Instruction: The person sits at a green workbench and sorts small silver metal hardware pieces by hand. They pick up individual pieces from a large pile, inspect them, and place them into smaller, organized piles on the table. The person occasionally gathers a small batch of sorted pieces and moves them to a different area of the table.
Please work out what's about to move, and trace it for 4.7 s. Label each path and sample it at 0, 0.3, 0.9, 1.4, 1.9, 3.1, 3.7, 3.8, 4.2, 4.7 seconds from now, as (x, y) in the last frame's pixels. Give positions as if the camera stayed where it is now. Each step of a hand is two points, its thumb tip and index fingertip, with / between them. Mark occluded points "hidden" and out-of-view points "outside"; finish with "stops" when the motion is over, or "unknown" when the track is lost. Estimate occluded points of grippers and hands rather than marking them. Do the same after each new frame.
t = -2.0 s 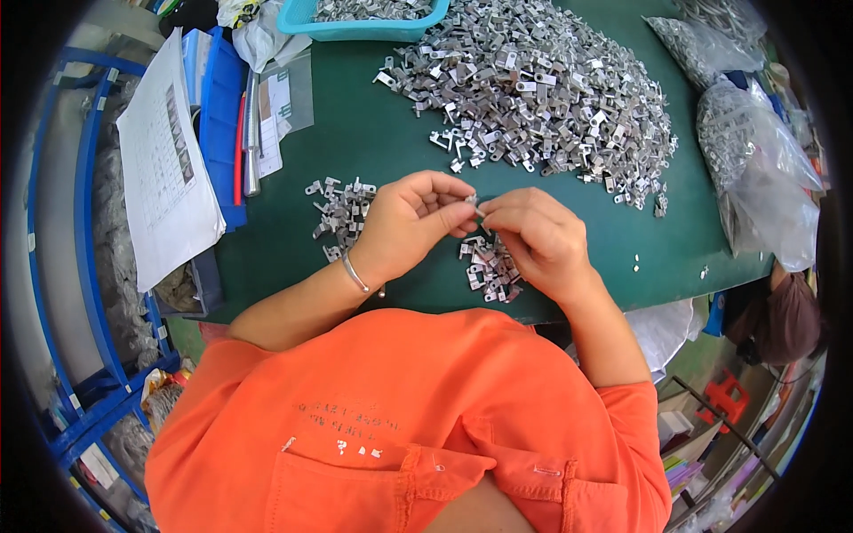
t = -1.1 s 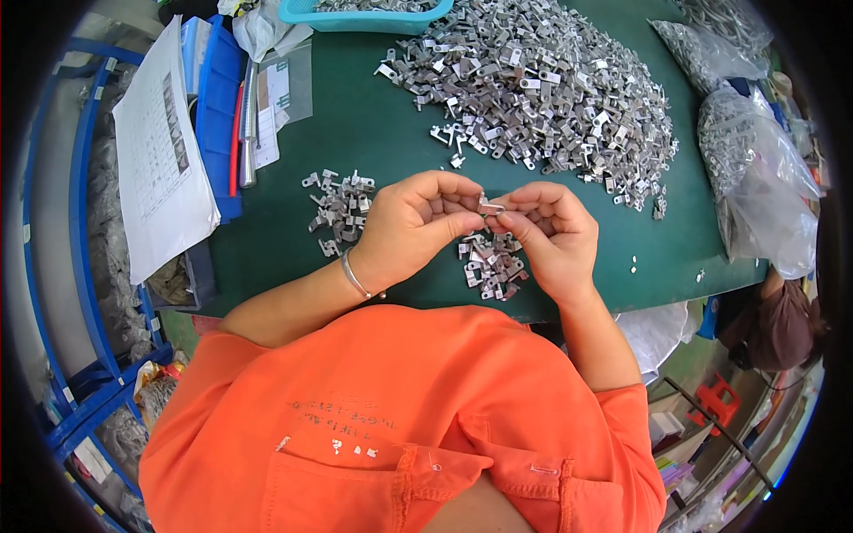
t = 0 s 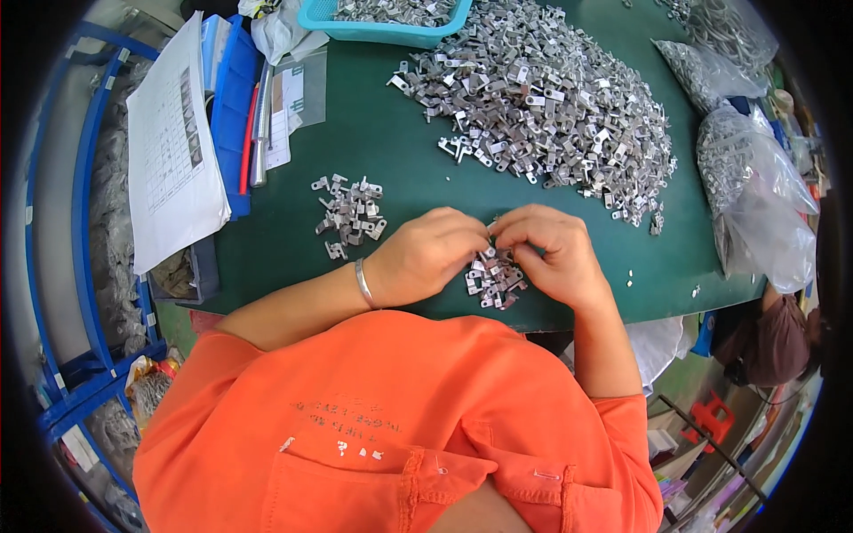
small silver metal bracket: hidden (464, 156) (485, 213) (470, 220) hidden hidden hidden hidden hidden hidden
small silver metal bracket: hidden hidden hidden hidden (472, 156) (411, 179) hidden hidden hidden hidden
small silver metal bracket: hidden hidden hidden hidden hidden hidden (498, 162) (495, 177) (367, 176) hidden
left hand: (475, 256)/(484, 245) (471, 246)/(473, 239) (473, 220)/(480, 208) (458, 227)/(467, 209) (440, 189)/(457, 156) (400, 198)/(405, 187) (440, 194)/(446, 179) (464, 192)/(471, 182) (365, 181)/(364, 171) (445, 187)/(447, 170)
right hand: (512, 230)/(505, 226) (465, 169)/(481, 173) (499, 217)/(492, 207) (489, 178)/(488, 169) (487, 173)/(484, 165) (507, 187)/(500, 174) (502, 178)/(511, 165) (502, 191)/(510, 175) (487, 167)/(494, 165) (477, 193)/(477, 188)

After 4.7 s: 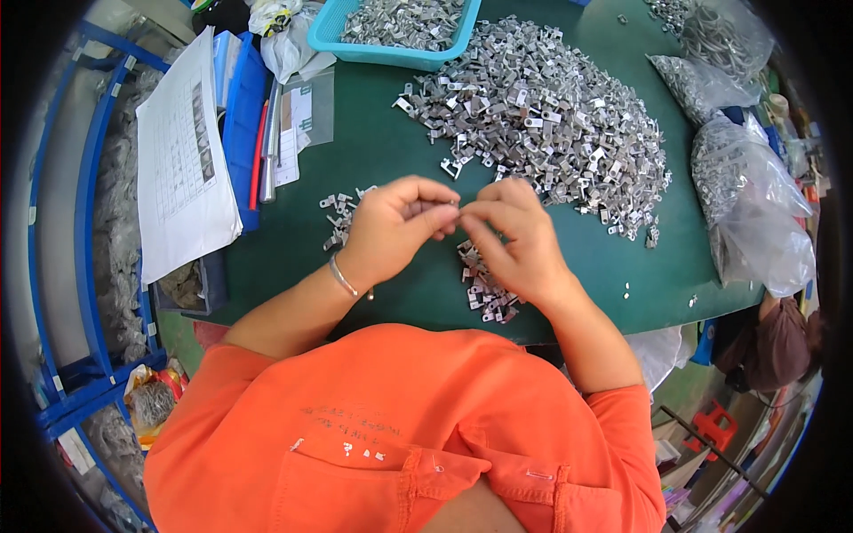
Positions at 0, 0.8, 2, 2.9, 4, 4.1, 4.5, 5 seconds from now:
small silver metal bracket: hidden hidden (503, 240) (487, 218) hidden hidden hidden hidden
small silver metal bracket: hidden hidden hidden hidden (495, 264) (472, 228) (371, 192) hidden
left hand: (448, 207)/(450, 190) (485, 212)/(487, 186) (489, 250)/(498, 225) (475, 230)/(477, 210) (481, 259)/(486, 251) (454, 235)/(454, 227) (366, 206)/(363, 198) (493, 229)/(499, 232)
right hand: (478, 212)/(478, 207) (521, 187)/(529, 177) (515, 245)/(507, 238) (522, 241)/(522, 235) (506, 260)/(507, 252) (508, 243)/(508, 235) (503, 184)/(510, 193) (516, 246)/(511, 242)

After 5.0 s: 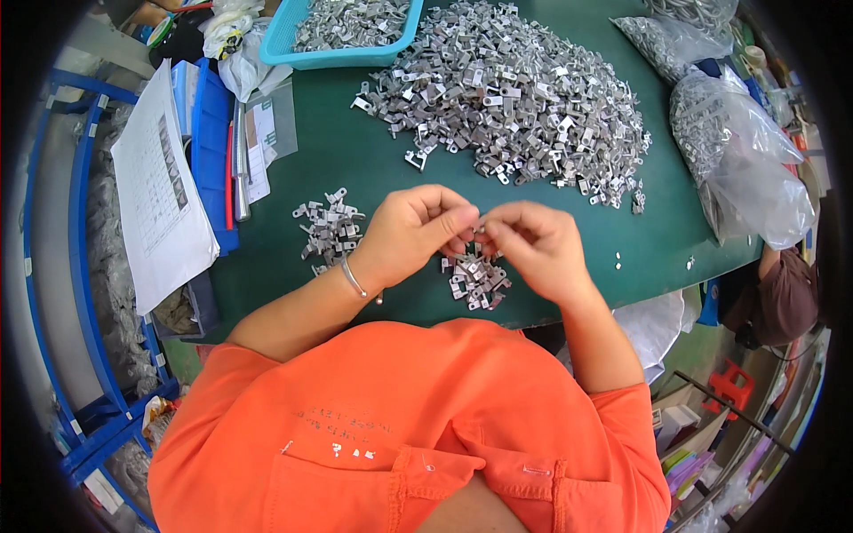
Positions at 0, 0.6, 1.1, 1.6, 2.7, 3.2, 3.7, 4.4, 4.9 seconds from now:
small silver metal bracket: (478, 227) (343, 211) hidden hidden hidden hidden hidden hidden hidden
small silver metal bracket: hidden hidden (493, 185) (475, 254) hidden hidden hidden hidden hidden
small silver metal bracket: hidden hidden hidden hidden (511, 155) (484, 241) hidden hidden hidden
small silver metal bracket: hidden hidden hidden hidden hidden hidden (485, 192) (493, 236) (349, 210)
left hand: (464, 215)/(472, 217) (340, 215)/(338, 206) (480, 207)/(480, 181) (460, 265)/(467, 262) (330, 215)/(331, 209) (465, 247)/(475, 245) (470, 227)/(470, 201) (479, 247)/(482, 225) (340, 212)/(343, 207)
right hand: (491, 229)/(485, 226) (496, 172)/(488, 157) (509, 174)/(502, 179) (503, 201)/(495, 190) (519, 152)/(517, 157) (518, 222)/(515, 213) (497, 204)/(499, 191) (501, 245)/(502, 228) (505, 196)/(512, 190)

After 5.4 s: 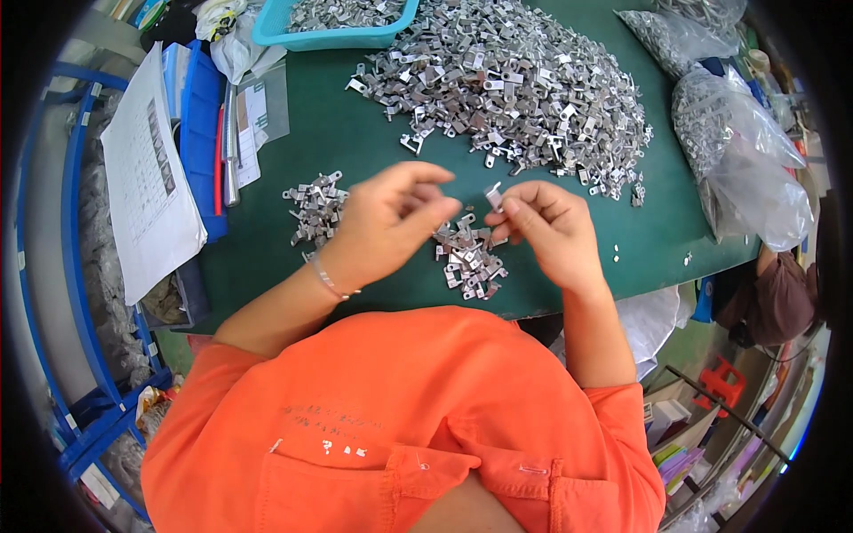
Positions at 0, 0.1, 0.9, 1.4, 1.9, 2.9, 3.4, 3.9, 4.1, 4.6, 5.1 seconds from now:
small silver metal bracket: (494, 196) (476, 208) hidden hidden hidden hidden hidden hidden hidden hidden hidden
small silver metal bracket: hidden hidden (503, 191) (413, 188) (416, 192) hidden hidden hidden hidden hidden hidden
small silver metal bracket: hidden hidden hidden hidden (449, 158) (428, 230) (321, 193) hidden hidden hidden hidden
small silver metal bracket: hidden hidden hidden hidden hidden hidden (430, 174) (442, 217) hidden hidden hidden
small silver metal bracket: hidden hidden hidden hidden hidden hidden hidden hidden hidden (456, 194) (434, 216)
left hand: (440, 206)/(444, 184) (465, 219)/(470, 195) (452, 235)/(456, 213) (411, 202)/(407, 174) (412, 206)/(408, 187) (440, 238)/(449, 213) (316, 204)/(315, 194) (428, 223)/(430, 213) (449, 260)/(453, 251) (430, 196)/(445, 182) (415, 220)/(416, 215)
right hand: (504, 203)/(497, 206) (489, 221)/(488, 216) (515, 197)/(505, 199) (445, 178)/(442, 164) (466, 164)/(461, 154) (460, 235)/(457, 231) (442, 176)/(441, 179) (460, 199)/(452, 192) (447, 149)/(442, 139) (475, 186)/(454, 197) (493, 170)/(488, 159)

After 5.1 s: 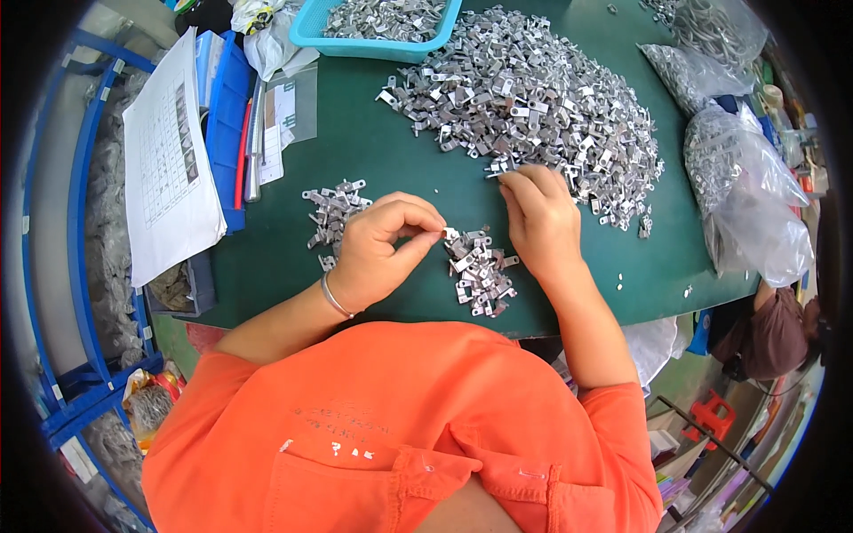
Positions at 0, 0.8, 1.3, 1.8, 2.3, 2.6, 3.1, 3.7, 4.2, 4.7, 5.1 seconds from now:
small silver metal bracket: (494, 172) (505, 254) (488, 263) hidden hidden hidden hidden hidden hidden hidden hidden
small silver metal bracket: hidden hidden (534, 194) (502, 242) (411, 196) (349, 187) hidden hidden hidden hidden hidden
small silver metal bracket: hidden hidden hidden hidden hidden (517, 186) (492, 241) hidden hidden hidden hidden
small silver metal bracket: hidden hidden hidden hidden hidden hidden hidden (487, 216) (476, 242) (462, 211) (352, 187)
small silver metal bracket: hidden hidden hidden hidden hidden hidden hidden hidden (489, 185) (488, 214) (499, 232)
left hand: (432, 235)/(434, 231) (455, 244)/(462, 236) (471, 269)/(480, 264) (484, 254)/(497, 231) (401, 204)/(397, 198) (339, 196)/(337, 190) (477, 249)/(479, 238) (471, 244)/(475, 206) (461, 242)/(465, 230) (441, 200)/(450, 204) (341, 186)/(338, 183)
right hand: (509, 193)/(505, 182) (514, 258)/(517, 248) (531, 215)/(538, 210) (511, 253)/(520, 247) (527, 222)/(527, 213) (521, 198)/(526, 188) (504, 235)/(513, 212) (500, 222)/(506, 219) (493, 245)/(491, 233) (497, 210)/(490, 199) (509, 229)/(501, 216)

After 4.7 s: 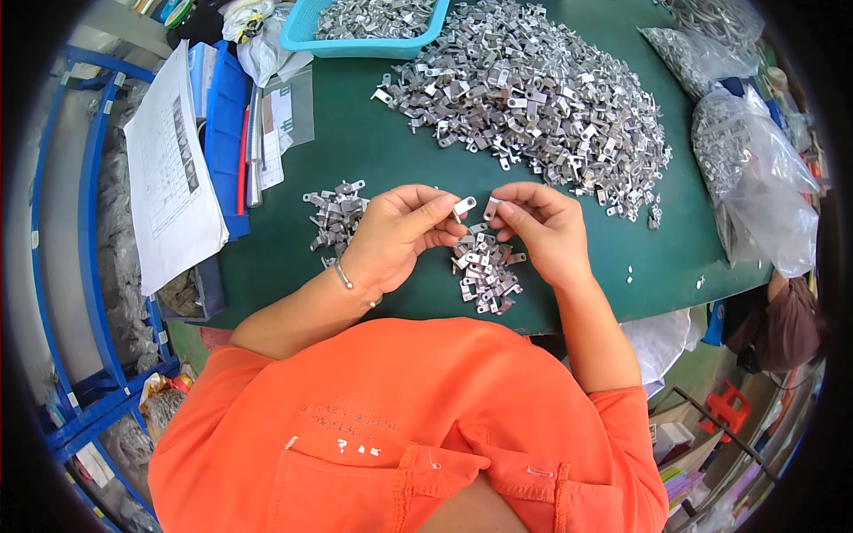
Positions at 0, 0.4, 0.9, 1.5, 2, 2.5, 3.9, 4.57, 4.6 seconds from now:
small silver metal bracket: (464, 207) (352, 187) hidden hidden hidden hidden hidden hidden hidden
small silver metal bracket: (490, 209) (502, 227) hidden hidden hidden hidden hidden hidden hidden
small silver metal bracket: hidden hidden hidden (491, 169) (492, 170) (491, 216) hidden hidden hidden
small silver metal bracket: hidden hidden hidden hidden (455, 150) (458, 154) (461, 191) (335, 211) (337, 208)
small silver metal bracket: hidden hidden hidden hidden hidden hidden (527, 206) (458, 186) (459, 185)
left hand: (442, 197)/(451, 200) (342, 187)/(338, 184) (443, 165)/(447, 148) (439, 150)/(437, 143) (458, 194)/(468, 167) (482, 228)/(488, 210) (452, 175)/(453, 167) (327, 206)/(329, 204) (326, 206)/(327, 203)
right hand: (501, 205)/(493, 194) (513, 223)/(504, 210) (518, 234)/(511, 224) (505, 185)/(509, 184) (505, 179)/(508, 177) (505, 227)/(503, 225) (538, 205)/(523, 201) (473, 204)/(477, 191) (470, 199)/(474, 185)

